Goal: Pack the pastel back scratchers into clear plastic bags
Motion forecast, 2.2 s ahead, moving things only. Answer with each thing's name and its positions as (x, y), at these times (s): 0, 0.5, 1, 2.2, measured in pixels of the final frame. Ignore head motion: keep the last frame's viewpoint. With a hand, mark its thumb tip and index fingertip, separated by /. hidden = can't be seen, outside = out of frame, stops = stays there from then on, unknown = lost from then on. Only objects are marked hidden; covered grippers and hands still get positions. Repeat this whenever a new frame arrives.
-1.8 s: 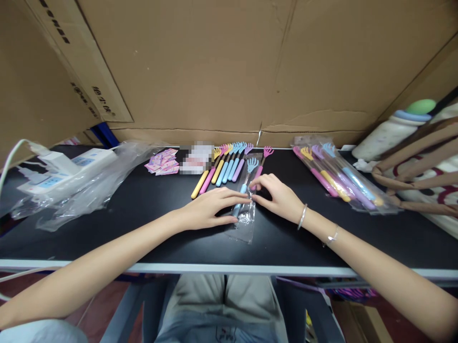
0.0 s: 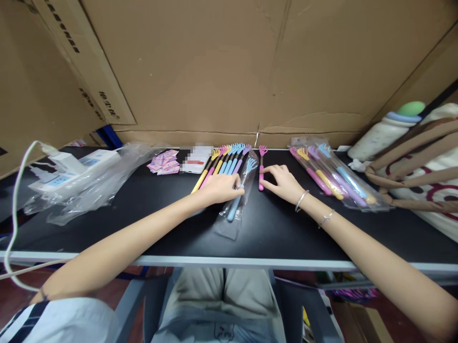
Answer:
blue back scratcher in clear plastic bag: (241, 191) (241, 183) (245, 185) (252, 181)
left hand: (243, 190)/(237, 188) (241, 179)/(236, 178) (248, 186)/(241, 175) (247, 188)/(249, 177)
right hand: (260, 181)/(260, 176) (254, 182)/(253, 176) (246, 183)/(245, 175) (251, 177)/(251, 170)

